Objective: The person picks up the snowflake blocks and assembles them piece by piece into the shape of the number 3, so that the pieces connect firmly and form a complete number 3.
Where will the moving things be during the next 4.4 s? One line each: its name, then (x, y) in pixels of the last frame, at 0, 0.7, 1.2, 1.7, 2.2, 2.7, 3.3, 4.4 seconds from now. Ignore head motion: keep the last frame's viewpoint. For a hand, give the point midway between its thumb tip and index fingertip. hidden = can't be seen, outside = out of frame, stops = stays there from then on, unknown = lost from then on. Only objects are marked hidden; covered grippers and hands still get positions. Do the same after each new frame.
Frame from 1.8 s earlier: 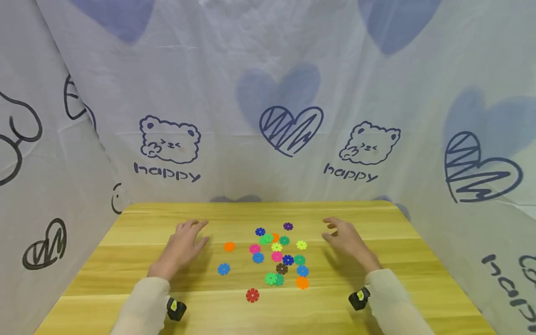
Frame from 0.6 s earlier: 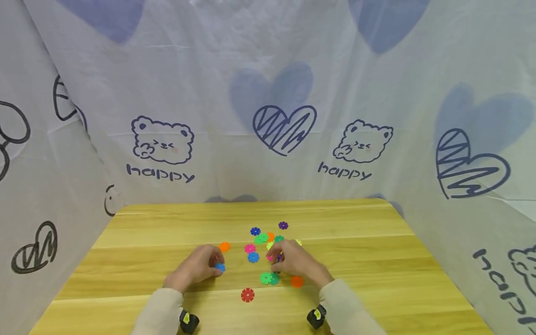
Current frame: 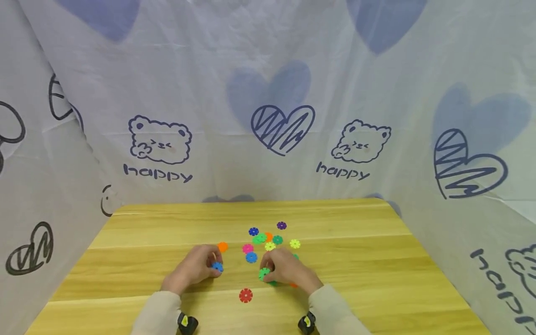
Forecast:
light blue snowflake block: (218, 267) (230, 258) (243, 257) (248, 258) (250, 257) (250, 256) (250, 256) (249, 260)
light green snowflake block: (264, 274) (266, 260) (264, 255) (263, 255) (262, 254) (260, 253) (259, 252) (256, 257)
left hand: (222, 263) (233, 252) (246, 251) (250, 251) (251, 249) (250, 246) (249, 246) (249, 251)
right hand: (261, 270) (261, 253) (260, 247) (260, 250) (259, 249) (258, 248) (257, 248) (255, 253)

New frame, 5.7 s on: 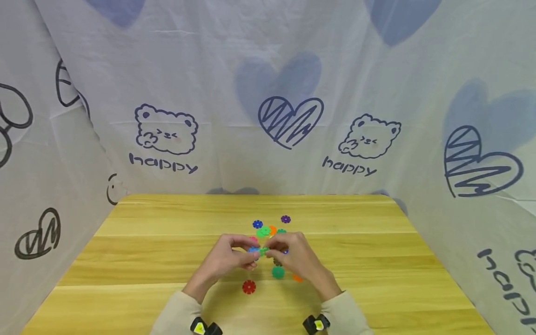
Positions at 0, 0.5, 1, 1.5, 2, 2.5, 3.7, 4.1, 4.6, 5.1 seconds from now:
light blue snowflake block: (254, 251) (247, 253) (246, 256) (248, 256) (248, 257) (248, 256) (249, 258) (250, 258) (248, 258) (244, 259)
teal snowflake block: (278, 273) (278, 273) (277, 272) (280, 273) (280, 270) (277, 259) (268, 257) (269, 257) (267, 257) (262, 252)
right hand: (263, 248) (276, 264) (274, 269) (274, 269) (274, 263) (272, 250) (264, 247) (265, 249) (262, 247) (264, 244)

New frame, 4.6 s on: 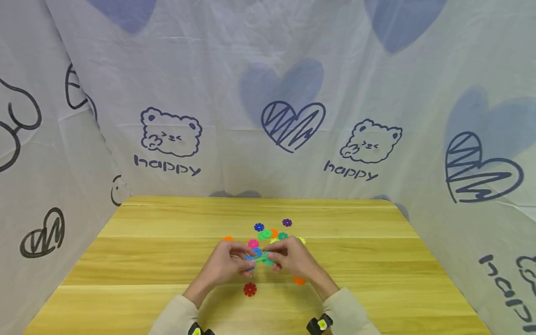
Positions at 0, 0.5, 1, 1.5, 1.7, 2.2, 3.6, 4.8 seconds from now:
light blue snowflake block: (250, 260) (246, 261) (245, 272) (236, 267) (235, 266) (236, 266) (241, 270) (244, 270)
light green snowflake block: (260, 260) (255, 257) hidden hidden hidden hidden (248, 262) hidden
teal snowflake block: (268, 259) (263, 254) (260, 257) (250, 251) (249, 250) (249, 250) (255, 253) (256, 254)
red snowflake block: (250, 289) (250, 289) (250, 289) (250, 289) (250, 289) (253, 285) (264, 252) (265, 254)
left hand: (255, 255) (252, 252) (256, 252) (249, 244) (247, 243) (247, 243) (253, 246) (256, 247)
right hand: (263, 249) (265, 247) (260, 248) (258, 260) (250, 274) (249, 281) (263, 248) (264, 250)

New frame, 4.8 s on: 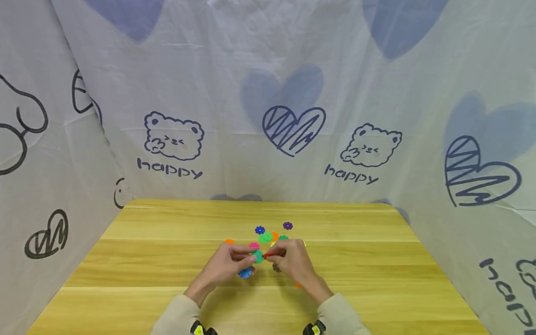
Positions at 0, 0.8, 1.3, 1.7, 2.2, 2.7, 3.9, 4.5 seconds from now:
teal snowflake block: (257, 257) (258, 258) (254, 257) (246, 257) (248, 258) (247, 256) (249, 260) (251, 262)
red snowflake block: (266, 256) (265, 257) (264, 254) (252, 248) (254, 247) hidden (257, 258) (260, 259)
brown snowflake block: (277, 267) (277, 267) (277, 267) (278, 265) (278, 267) (274, 259) (267, 252) (268, 256)
right hand: (265, 253) (264, 254) (267, 250) (273, 257) (273, 265) (270, 252) (265, 247) (267, 249)

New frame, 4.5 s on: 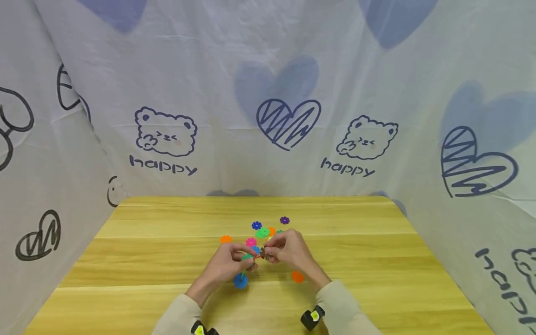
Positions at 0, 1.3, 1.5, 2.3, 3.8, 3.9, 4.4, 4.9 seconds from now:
light blue snowflake block: (241, 280) (245, 290) (243, 286) stops
teal snowflake block: (247, 259) (244, 271) (238, 267) stops
red snowflake block: (256, 256) (249, 261) (247, 260) (240, 256) stops
brown snowflake block: (265, 252) (255, 251) (248, 247) stops
left hand: (255, 253) (250, 248) (246, 241) stops
right hand: (264, 245) (257, 243) (258, 241) (251, 249) (255, 243) stops

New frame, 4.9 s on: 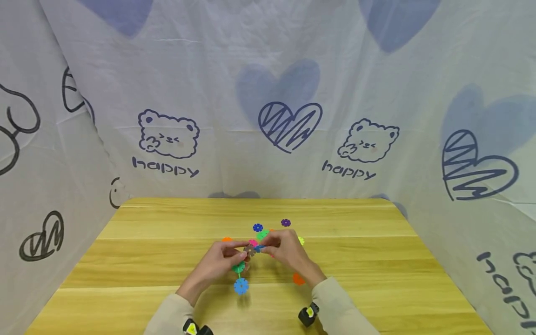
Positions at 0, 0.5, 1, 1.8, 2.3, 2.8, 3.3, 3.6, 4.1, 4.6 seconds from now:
light blue snowflake block: (241, 287) (243, 286) (245, 287) (250, 290) (255, 290) (256, 297) (255, 297) (255, 295) (254, 296) (251, 298)
light green snowflake block: (240, 275) (242, 276) (244, 276) (247, 280) (249, 283) (251, 289) (250, 287) stops
teal snowflake block: (238, 267) (240, 268) (242, 269) (244, 270) (242, 274) (247, 279) (244, 279) stops
right hand: (259, 244) (260, 244) (261, 245) (259, 245) (266, 241) (269, 248) (269, 250) (267, 244) (263, 239) (262, 240)

